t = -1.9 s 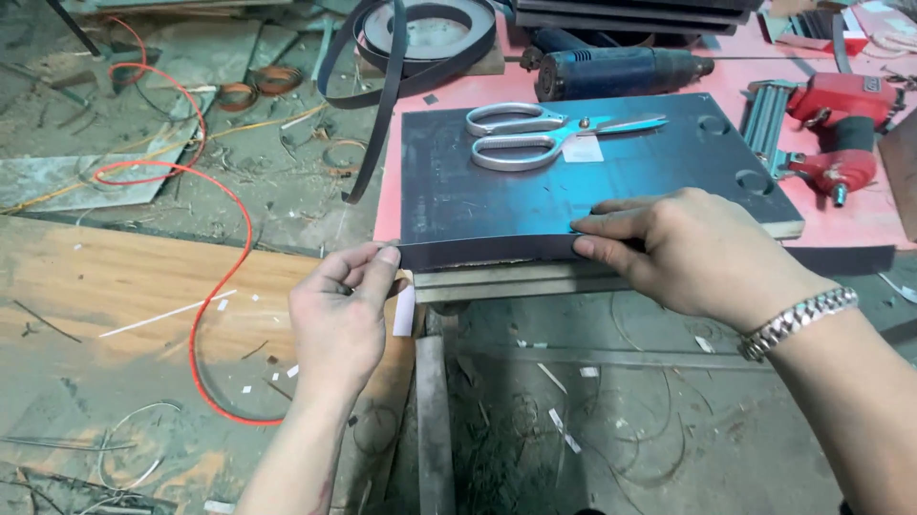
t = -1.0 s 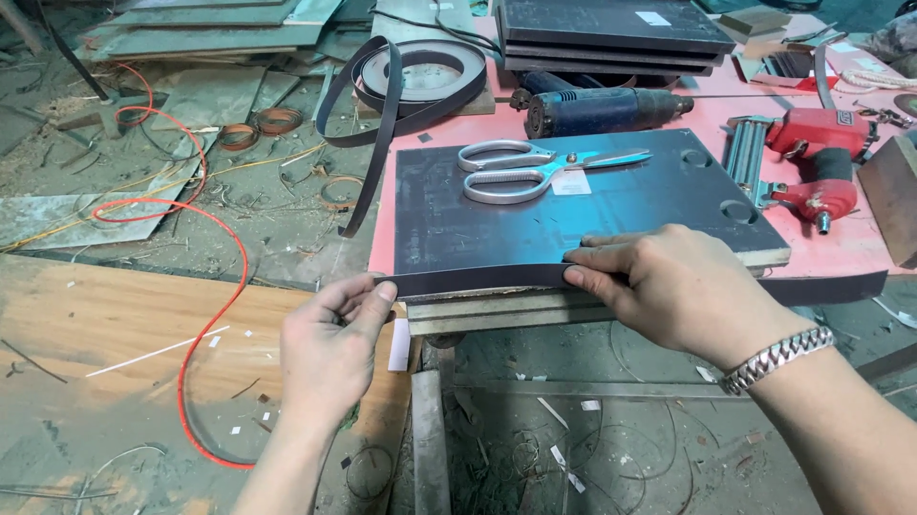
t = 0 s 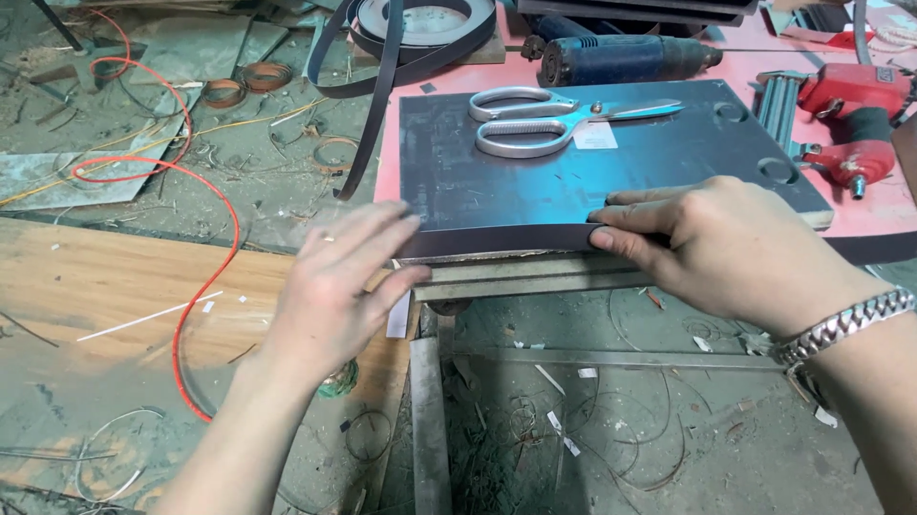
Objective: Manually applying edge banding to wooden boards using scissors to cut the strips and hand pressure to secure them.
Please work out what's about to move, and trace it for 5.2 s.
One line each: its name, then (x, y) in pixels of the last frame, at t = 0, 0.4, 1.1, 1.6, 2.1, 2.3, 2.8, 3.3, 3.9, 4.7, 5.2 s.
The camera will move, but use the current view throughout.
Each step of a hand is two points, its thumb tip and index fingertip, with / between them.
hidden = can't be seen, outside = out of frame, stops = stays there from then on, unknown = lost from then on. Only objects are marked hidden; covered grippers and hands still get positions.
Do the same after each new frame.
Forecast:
dark laminated board with white label: (595, 164) (595, 164) (595, 164) (595, 164) (610, 147) (609, 149) (610, 112) outside outside outside outside
cut strip of dark edge banding: (576, 237) (580, 236) (590, 240) (601, 236) (641, 250) (638, 257) (629, 224) (706, 48) outside outside outside
left hand: (423, 269)/(412, 226) (425, 262)/(426, 231) (425, 262)/(429, 234) (427, 265)/(430, 221) (414, 276)/(462, 230) (410, 295)/(469, 240) (442, 255)/(480, 203) (415, 92)/(522, 34) (623, 0)/outside outside outside
right hand: (603, 244)/(595, 225) (607, 243)/(599, 225) (537, 246)/(538, 216) (590, 271)/(597, 197) (702, 248)/(674, 205) (707, 259)/(671, 213) (730, 231)/(680, 178) (884, 24)/(814, 26) outside outside outside

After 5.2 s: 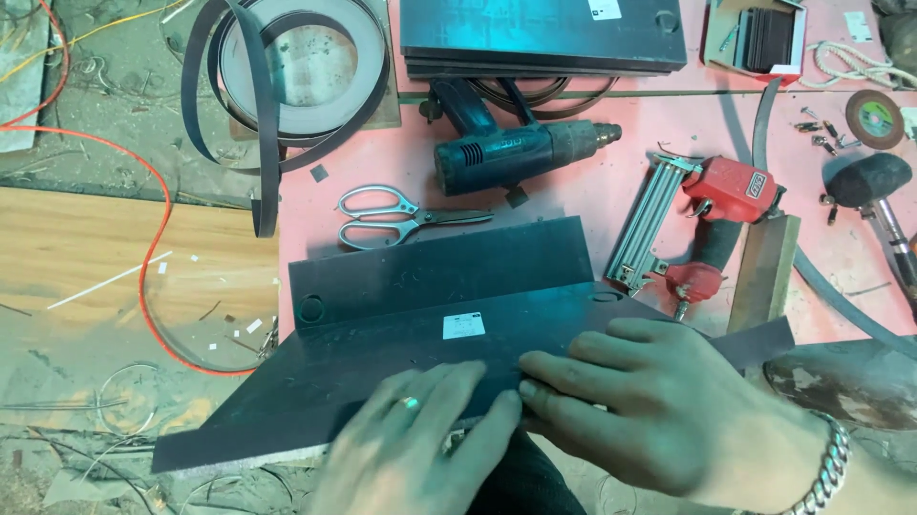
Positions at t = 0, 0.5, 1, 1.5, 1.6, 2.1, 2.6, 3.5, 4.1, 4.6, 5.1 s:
dark laminated board with white label: (461, 355) (501, 347) (518, 326) (519, 323) (521, 316) (567, 303) (562, 289) (570, 262) (578, 252) (576, 254) (538, 247)
cut strip of dark edge banding: (487, 396) (538, 378) (549, 381) (546, 380) (546, 376) (572, 353) (594, 347) (597, 339) (606, 331) (600, 327) (507, 312)
left hand: (494, 430)/(506, 397) (561, 460)/(554, 379) (557, 423)/(576, 384) (564, 398)/(592, 381) (570, 385)/(591, 378) (589, 379)/(605, 344) (659, 376)/(687, 331) (664, 357)/(614, 340) (660, 380)/(671, 319) (661, 378)/(667, 315) (609, 315)/(606, 287)
right hand: (531, 419)/(536, 398) (642, 411)/(632, 362) (666, 434)/(617, 377) (650, 438)/(610, 374) (646, 436)/(610, 372) (674, 361)/(659, 326) (721, 352)/(719, 298) (747, 333)/(723, 316) (746, 326)/(722, 312) (707, 338)/(695, 304) (655, 328)/(645, 270)

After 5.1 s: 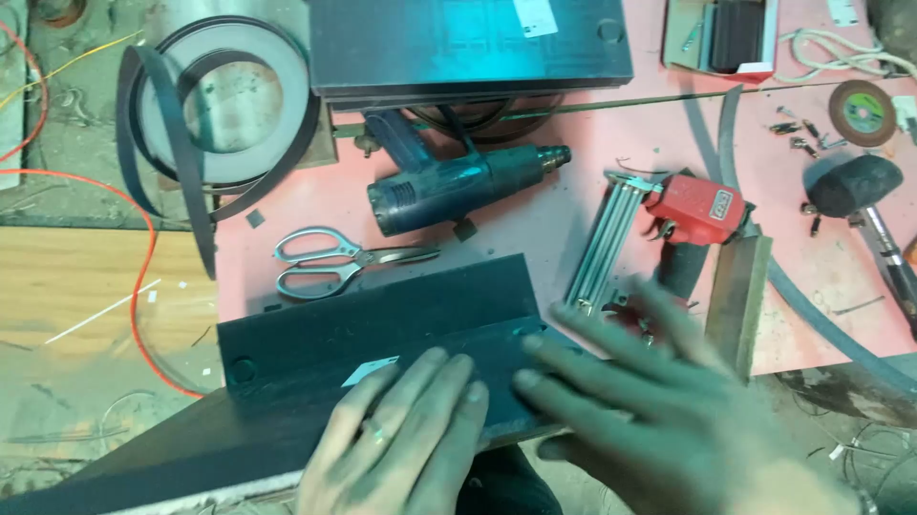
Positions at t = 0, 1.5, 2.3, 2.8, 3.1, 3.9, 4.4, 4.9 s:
dark laminated board with white label: (337, 408) (444, 388) (343, 352) (382, 384) (386, 403) (353, 391) (327, 429) (331, 424)
cut strip of dark edge banding: (358, 441) (449, 412) (342, 369) (409, 452) (408, 472) (375, 412) (330, 509) (285, 502)
silver scissors: (344, 262) (344, 262) (344, 262) (344, 262) (344, 262) (344, 262) (240, 237) (224, 406)
left hand: (476, 437)/(483, 394) (40, 491)/(8, 504) (398, 394)/(370, 335) (382, 474)/(369, 417) (397, 498)/(377, 441) (305, 247)/(316, 232) (212, 235)/(230, 209) unknown
right hand: (544, 436)/(524, 374) (683, 364)/(656, 321) (625, 409)/(614, 356) (629, 488)/(639, 430) outside/(611, 443) (320, 429)/(317, 411) outside/(221, 442) outside/(226, 462)

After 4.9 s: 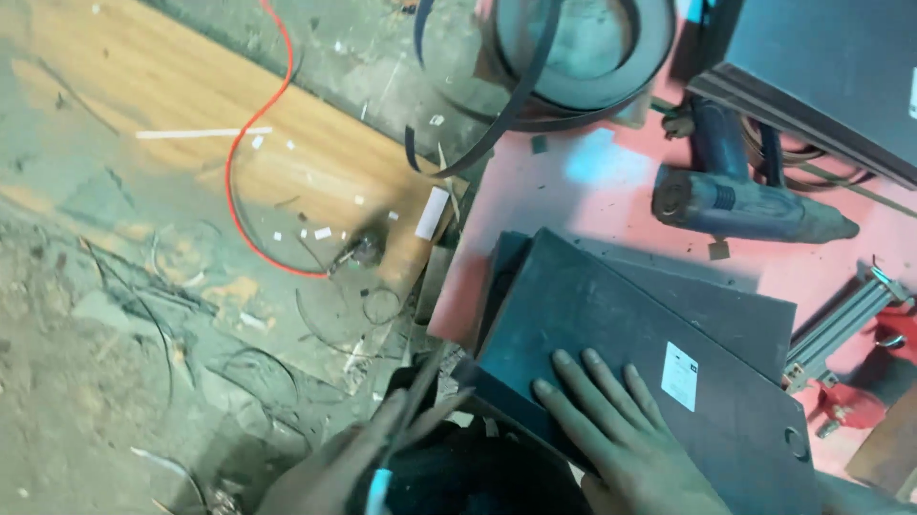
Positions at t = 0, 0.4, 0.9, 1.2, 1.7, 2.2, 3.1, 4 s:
dark laminated board with white label: (652, 393) (646, 403) (645, 405) (645, 404) (645, 407) (694, 448) (675, 382) (647, 411)
cut strip of dark edge banding: (566, 436) (567, 441) (564, 443) (562, 440) (567, 446) outside (680, 361) (648, 386)
silver scissors: (496, 317) (437, 455) (436, 450) (437, 446) (418, 374) (487, 377) (385, 438) (475, 422)
right hand: (577, 475)/(538, 379) (589, 470)/(540, 382) (588, 475)/(536, 386) (593, 473)/(535, 387) (603, 481)/(541, 389) (752, 494)/(736, 455) (735, 443)/(748, 393) (651, 417)/(672, 371)

